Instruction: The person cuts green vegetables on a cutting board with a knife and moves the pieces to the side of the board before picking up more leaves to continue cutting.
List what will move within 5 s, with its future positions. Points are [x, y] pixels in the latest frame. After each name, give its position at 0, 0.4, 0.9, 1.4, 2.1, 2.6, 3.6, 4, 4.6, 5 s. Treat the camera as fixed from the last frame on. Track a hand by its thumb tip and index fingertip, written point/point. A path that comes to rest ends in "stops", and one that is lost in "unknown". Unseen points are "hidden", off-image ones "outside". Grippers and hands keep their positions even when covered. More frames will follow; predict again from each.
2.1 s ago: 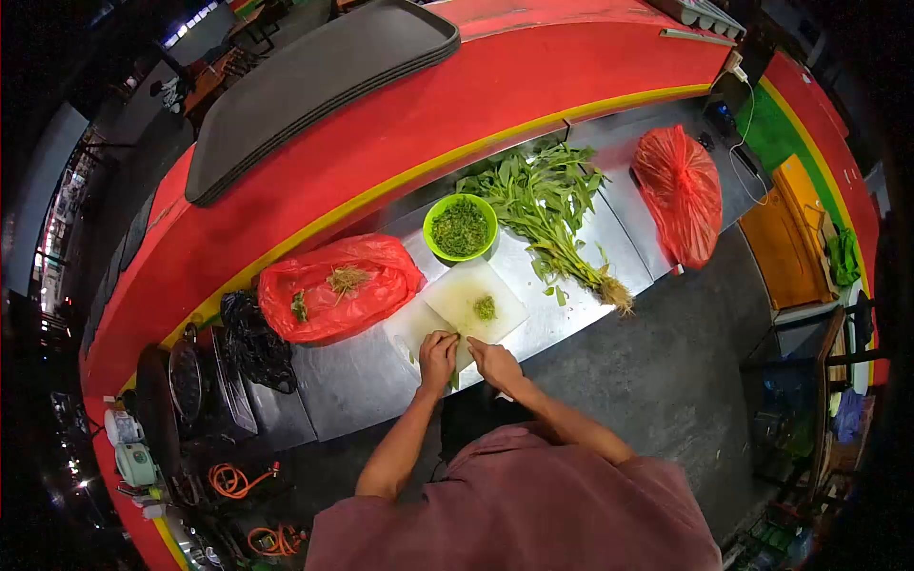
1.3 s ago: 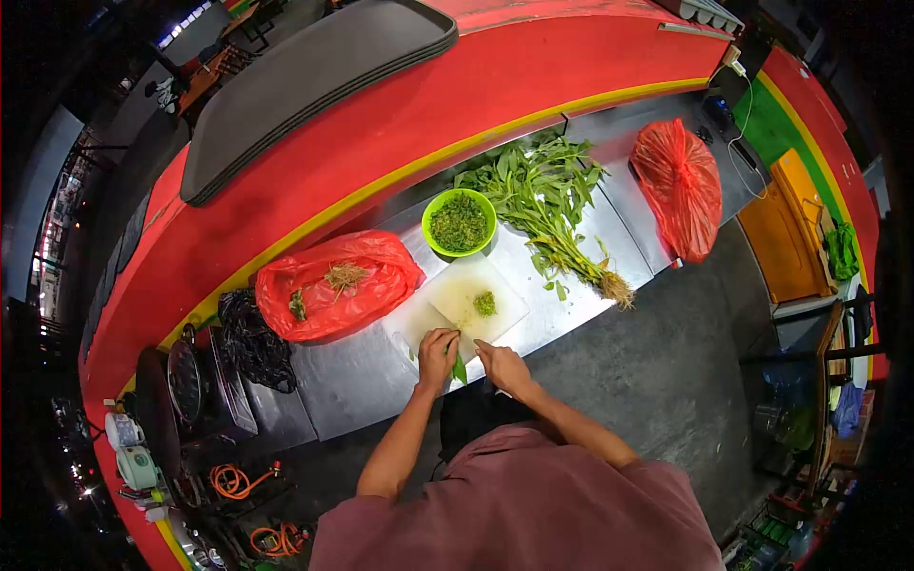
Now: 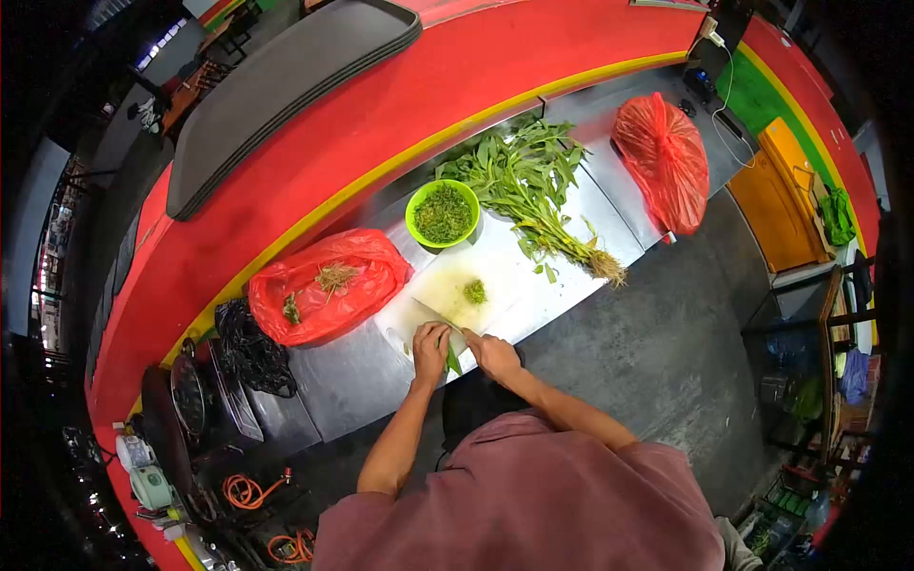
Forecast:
kitchen knife: [444, 320] [454, 300] [466, 307] [460, 311] [451, 304] stops
left hand: [447, 329]/[447, 323] [448, 331]/[450, 322] [457, 316]/[458, 308] [454, 318]/[457, 311] stops
right hand: [467, 339]/[465, 327] [476, 319]/[472, 309] [485, 329]/[480, 318] [484, 337]/[478, 325] [473, 327]/[467, 314] [476, 330]/[470, 317] [474, 332]/[470, 322] stops

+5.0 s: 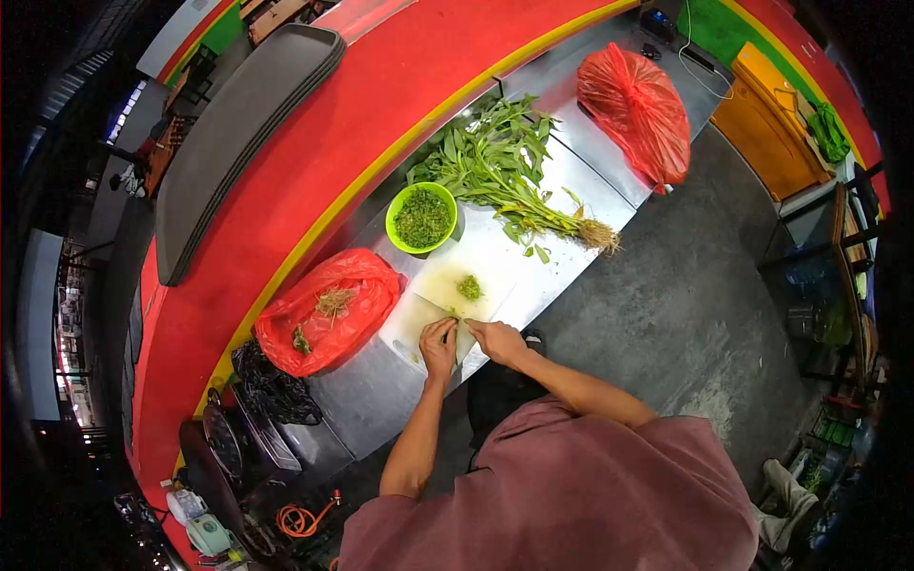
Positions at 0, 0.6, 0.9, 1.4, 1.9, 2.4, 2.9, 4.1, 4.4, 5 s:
small bundle of green leaves: [451, 343] [449, 334] [448, 333] [451, 336] [451, 334] [451, 336] [452, 334] [446, 338] [444, 326] [444, 324]

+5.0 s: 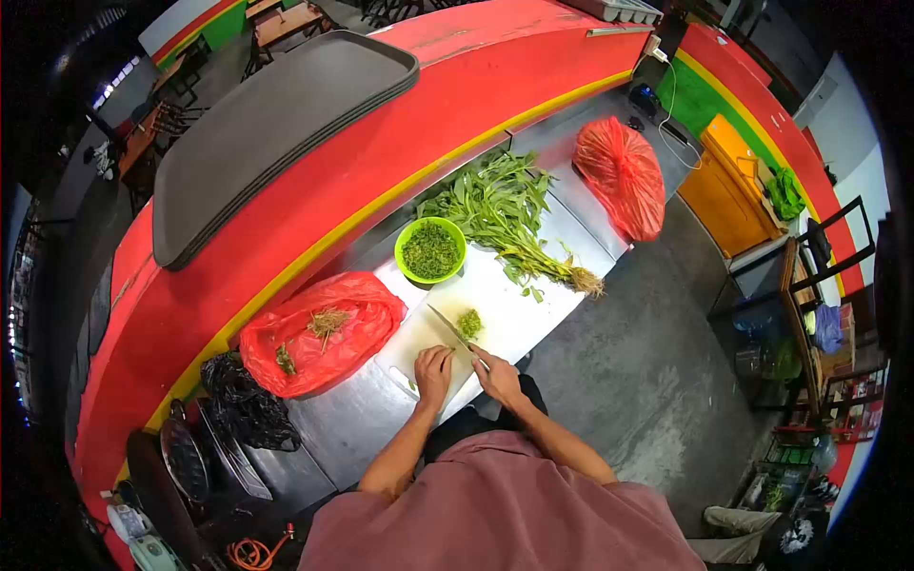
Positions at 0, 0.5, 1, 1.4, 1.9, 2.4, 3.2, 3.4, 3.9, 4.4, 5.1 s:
right hand: [473, 358]/[473, 341] [477, 353]/[472, 323] [476, 362]/[473, 351] [477, 369]/[473, 357] [463, 357]/[460, 343] [462, 361]/[458, 347] [459, 355]/[453, 342] [470, 340]/[468, 328] [476, 368]/[472, 352] [466, 356]/[462, 340] [460, 350]/[455, 336]

